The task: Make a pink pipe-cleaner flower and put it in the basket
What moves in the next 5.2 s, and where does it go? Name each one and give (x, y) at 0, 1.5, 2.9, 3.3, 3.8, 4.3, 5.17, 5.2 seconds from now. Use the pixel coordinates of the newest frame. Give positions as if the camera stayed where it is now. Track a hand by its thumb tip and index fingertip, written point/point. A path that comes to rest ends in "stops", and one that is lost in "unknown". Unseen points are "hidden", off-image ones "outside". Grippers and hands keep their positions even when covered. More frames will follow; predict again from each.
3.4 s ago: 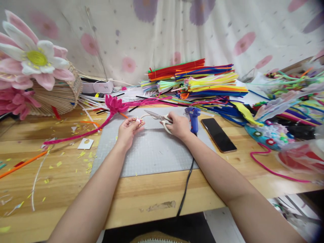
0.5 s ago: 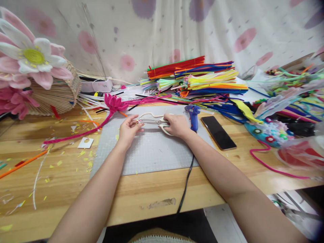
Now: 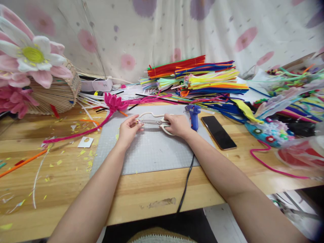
left hand: (145, 124)/(140, 115) (143, 123)/(139, 115) (139, 119)/(134, 116) (142, 120)/(135, 117) stops

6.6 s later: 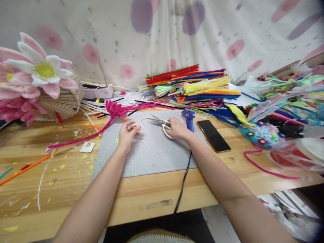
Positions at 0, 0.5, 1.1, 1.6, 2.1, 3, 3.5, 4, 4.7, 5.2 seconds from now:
small pink flower center with white backing: (138, 127) (138, 130) (148, 132) (149, 129) (146, 127) (154, 125) (155, 126) (158, 123) (164, 115) (155, 134)
magenta pipe-cleaner flower with long stem: (115, 110) (115, 110) (115, 110) (115, 110) (115, 110) (115, 110) (116, 110) (116, 109) (119, 117) (120, 131)
white paper offcut: hidden hidden hidden (143, 128) (136, 126) (103, 117) (49, 146) stops
left hand: (141, 126)/(134, 123) (140, 130)/(132, 125) (149, 131)/(145, 128) (151, 127)/(145, 124) (146, 125)/(139, 124) (114, 114)/(106, 111) (118, 117)/(115, 118) (112, 117)/(111, 111) (120, 107)/(114, 112) (120, 113)/(116, 115)
right hand: (164, 129)/(167, 123) (165, 124)/(164, 119) (151, 133)/(145, 125) (148, 132)/(150, 124) (151, 126)/(155, 121) (153, 126)/(156, 121) (155, 126)/(157, 121) (158, 124)/(159, 120) (163, 117)/(165, 113) (156, 134)/(156, 127)

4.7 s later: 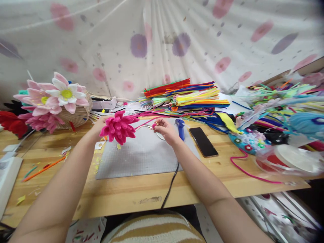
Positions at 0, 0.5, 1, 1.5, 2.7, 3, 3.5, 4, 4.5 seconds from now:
small pink flower center with white backing: (154, 126) (150, 140) hidden hidden hidden hidden hidden (150, 139) (152, 139)
magenta pipe-cleaner flower with long stem: (119, 128) (121, 138) (131, 141) (129, 131) (129, 136) (129, 136) (133, 136) (137, 138) (125, 131)
right hand: (154, 128)/(156, 124) (151, 141)/(151, 135) (136, 142)/(137, 131) (135, 135)/(138, 126) (128, 141)/(133, 126) (127, 142)/(132, 125) (140, 136)/(141, 128) (150, 141)/(147, 135) (155, 140)/(150, 133)

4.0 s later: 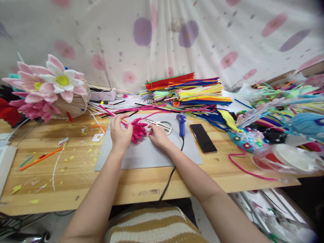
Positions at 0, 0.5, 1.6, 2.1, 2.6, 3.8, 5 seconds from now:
white-handled scissors: (161, 126) (161, 126) (157, 123) (154, 113) (158, 113) stops
small pink flower center with white backing: (150, 133) (152, 133) (154, 130) (142, 123) (146, 127) (149, 130) (153, 130)
magenta pipe-cleaner flower with long stem: (138, 130) (127, 124) stops
blue hot glue gun: (182, 124) (182, 124) (182, 124) (182, 124) (182, 124) (159, 118) (164, 120)
left hand: (130, 124)/(131, 117) (153, 141)/(155, 133) (156, 129)/(153, 130) (144, 123)/(142, 123) (148, 126)/(146, 128) (148, 126)/(148, 128) (153, 128)/(152, 130)
right hand: (150, 135)/(147, 129) (155, 134)/(150, 127) (157, 125)/(155, 120) (154, 116)/(153, 113) (171, 131)/(174, 134) (150, 128)/(154, 122) (154, 129)/(159, 125)

